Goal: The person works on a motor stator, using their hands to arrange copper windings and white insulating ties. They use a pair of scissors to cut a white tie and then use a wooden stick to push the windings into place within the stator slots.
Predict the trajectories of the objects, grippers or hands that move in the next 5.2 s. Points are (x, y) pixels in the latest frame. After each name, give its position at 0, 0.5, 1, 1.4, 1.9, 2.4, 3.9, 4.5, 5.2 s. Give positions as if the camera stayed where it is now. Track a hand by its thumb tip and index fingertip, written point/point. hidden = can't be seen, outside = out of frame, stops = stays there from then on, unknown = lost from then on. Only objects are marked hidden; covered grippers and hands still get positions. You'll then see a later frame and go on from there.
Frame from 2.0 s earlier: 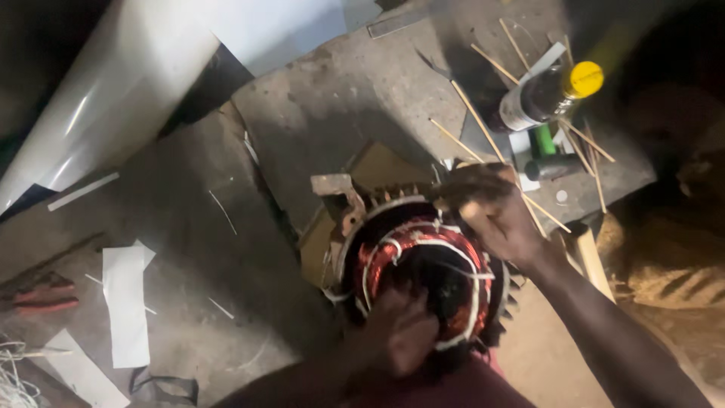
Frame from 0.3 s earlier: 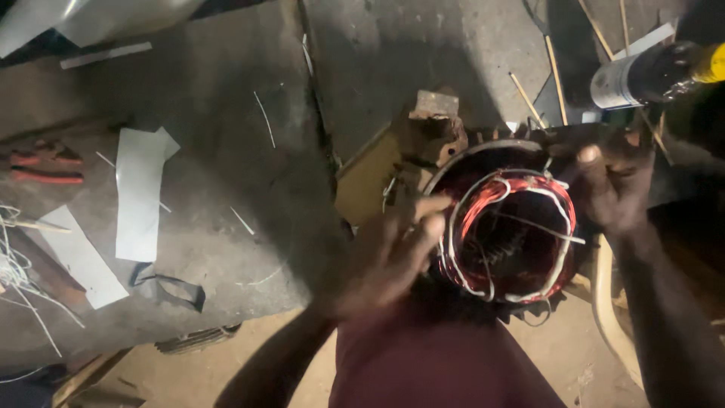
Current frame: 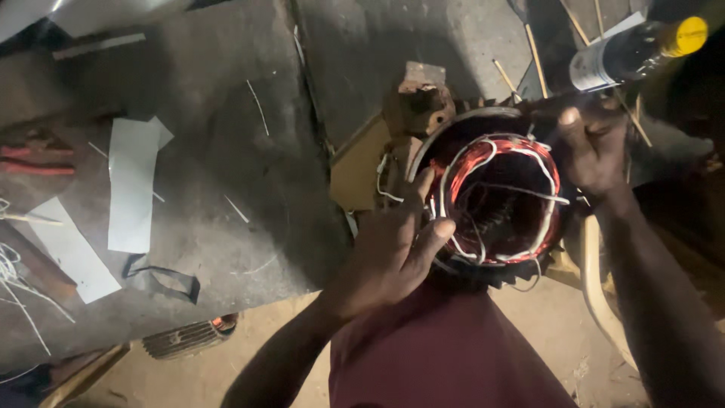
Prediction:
left hand: (447, 225)/(428, 170) (417, 223)/(410, 146) (400, 228)/(402, 147) (399, 220)/(407, 143) (400, 222)/(407, 149) (397, 218)/(407, 141) (391, 219)/(412, 153) (400, 223)/(406, 144) (392, 209)/(407, 124)
right hand: (565, 116)/(537, 119) (488, 270)/(493, 242) (475, 300)/(490, 259) (520, 280)/(527, 235) (544, 207)/(628, 182) (407, 270)/(416, 219) (550, 239)/(556, 208) (503, 180)/(547, 132) (481, 306)/(483, 274)

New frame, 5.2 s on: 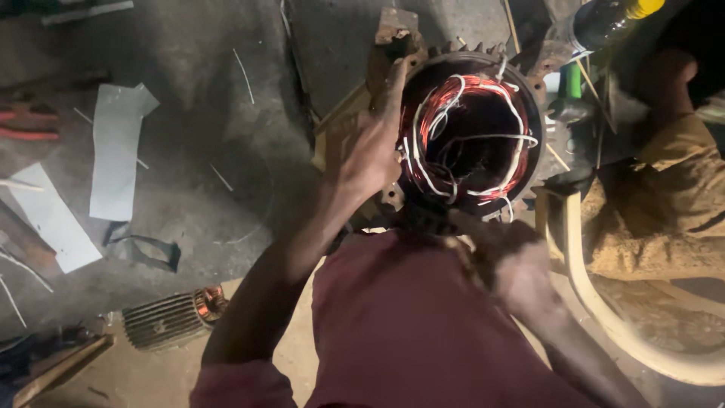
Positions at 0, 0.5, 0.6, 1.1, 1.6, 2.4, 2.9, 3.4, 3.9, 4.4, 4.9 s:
left hand: (377, 154)/(390, 66) (384, 144)/(391, 62) (386, 148)/(389, 64) (392, 164)/(388, 70) (391, 150)/(396, 65) (390, 157)/(396, 80) (388, 160)/(393, 81) (392, 159)/(396, 83) (387, 139)/(388, 81) (400, 170)/(400, 122) (484, 212)/(494, 192)
right hand: (462, 247)/(464, 217) (455, 242)/(478, 191) (464, 239)/(494, 186) (550, 152)/(531, 182) (540, 162)/(529, 170) (478, 243)/(454, 217) (540, 187)/(539, 154) (486, 135)/(526, 133) (481, 215)/(470, 201) (496, 234)/(504, 190) (545, 185)/(543, 191)

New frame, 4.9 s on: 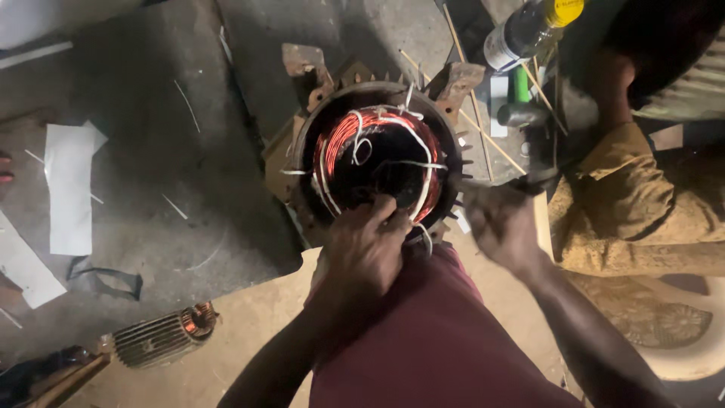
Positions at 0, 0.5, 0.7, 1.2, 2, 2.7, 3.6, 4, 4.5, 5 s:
left hand: (396, 239)/(405, 218) (414, 241)/(410, 224) (431, 253)/(417, 235) (424, 233)/(408, 235) (425, 239)/(412, 205) (415, 224)/(411, 206) (423, 225)/(411, 206) (426, 229)/(410, 218) (381, 196)/(360, 168) (372, 129)/outside
right hand: (468, 204)/(469, 209) (453, 129)/(432, 110) (443, 122)/(420, 113) (363, 139)/(339, 106) (353, 149)/(340, 98) (437, 212)/(447, 168) (430, 103)/(415, 99) (412, 117)/(403, 100) (416, 120)/(417, 106) (443, 119)/(429, 99)

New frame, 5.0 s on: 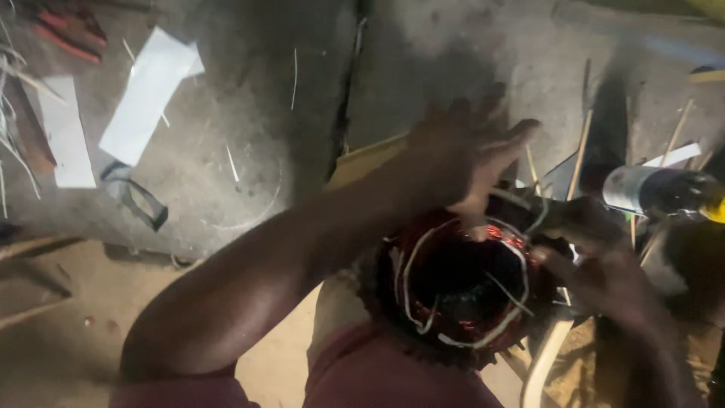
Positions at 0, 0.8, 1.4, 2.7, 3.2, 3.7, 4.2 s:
motor stator with copper windings: (459, 278) (469, 264) (467, 254) (453, 250) (446, 251) (442, 251) (453, 249)
left hand: (472, 242)/(542, 111) (463, 220)/(455, 203) (372, 285)/(382, 232) (461, 327)/(468, 312) (434, 338)/(443, 306) (422, 361)/(426, 306) (475, 291)/(471, 270)
right hand: (539, 254)/(535, 226) (547, 243)/(542, 233) (537, 233)/(535, 220) (526, 231)/(526, 218) (521, 240)/(522, 224) (512, 241)/(513, 223) (525, 228)/(523, 214)

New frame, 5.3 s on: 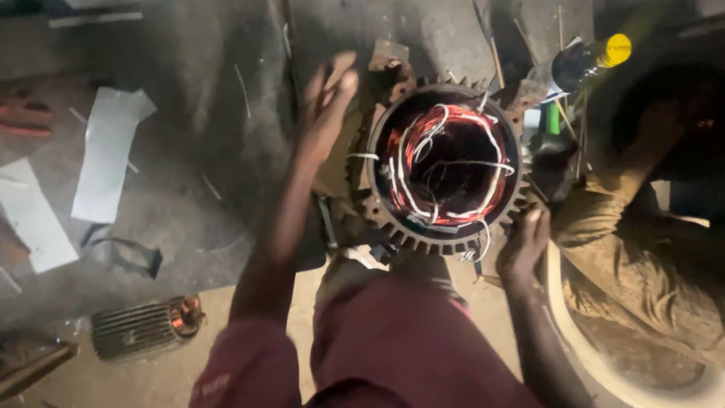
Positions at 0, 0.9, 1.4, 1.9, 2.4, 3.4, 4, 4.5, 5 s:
motor stator with copper windings: (444, 165) (429, 148) (421, 131) (452, 146) stops
white insulating tie: hidden hidden hidden (371, 267) (384, 285) (374, 281) (349, 286) (374, 310) (364, 324)
left hand: (349, 81)/(350, 61) (301, 145)/(303, 148) (373, 220)/(360, 208) (362, 279)/(364, 260) (358, 287)/(361, 267) (328, 349)/(319, 340) (284, 324)/(309, 326) (305, 321)/(319, 335) (311, 369)/(338, 362)
right hand: (536, 210)/(524, 192) (493, 104)/(473, 81) (548, 164)/(544, 162) (388, 277)/(384, 255) (395, 261)/(399, 247) (382, 229)/(393, 216) (374, 266)/(395, 233) (411, 311)/(391, 286) (408, 308)/(381, 304)

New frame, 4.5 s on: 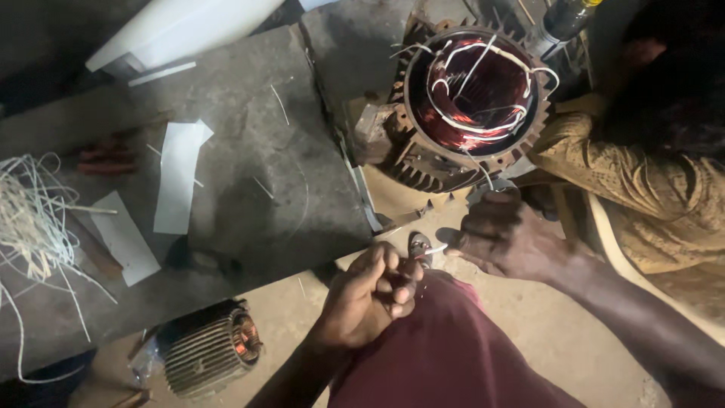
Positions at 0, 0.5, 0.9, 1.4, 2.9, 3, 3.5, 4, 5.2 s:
white insulating tie: (435, 249) (427, 271) (422, 278) hidden hidden hidden hidden hidden hidden
left hand: (375, 256)/(390, 270) (388, 304)/(411, 298) (393, 298)/(390, 310) (403, 275)/(405, 275) (407, 195)/(399, 188) (407, 195)/(403, 188) (446, 147)/(456, 141) (451, 125)/(448, 129) (415, 191)/(410, 192)
right hand: (470, 256)/(445, 233) (465, 262)/(439, 257) (449, 260)/(433, 260) (469, 271)/(481, 273) (516, 180)/(508, 142) (512, 181)/(510, 148) (510, 176)/(498, 145) (529, 159)/(532, 168) (477, 154)/(481, 148)

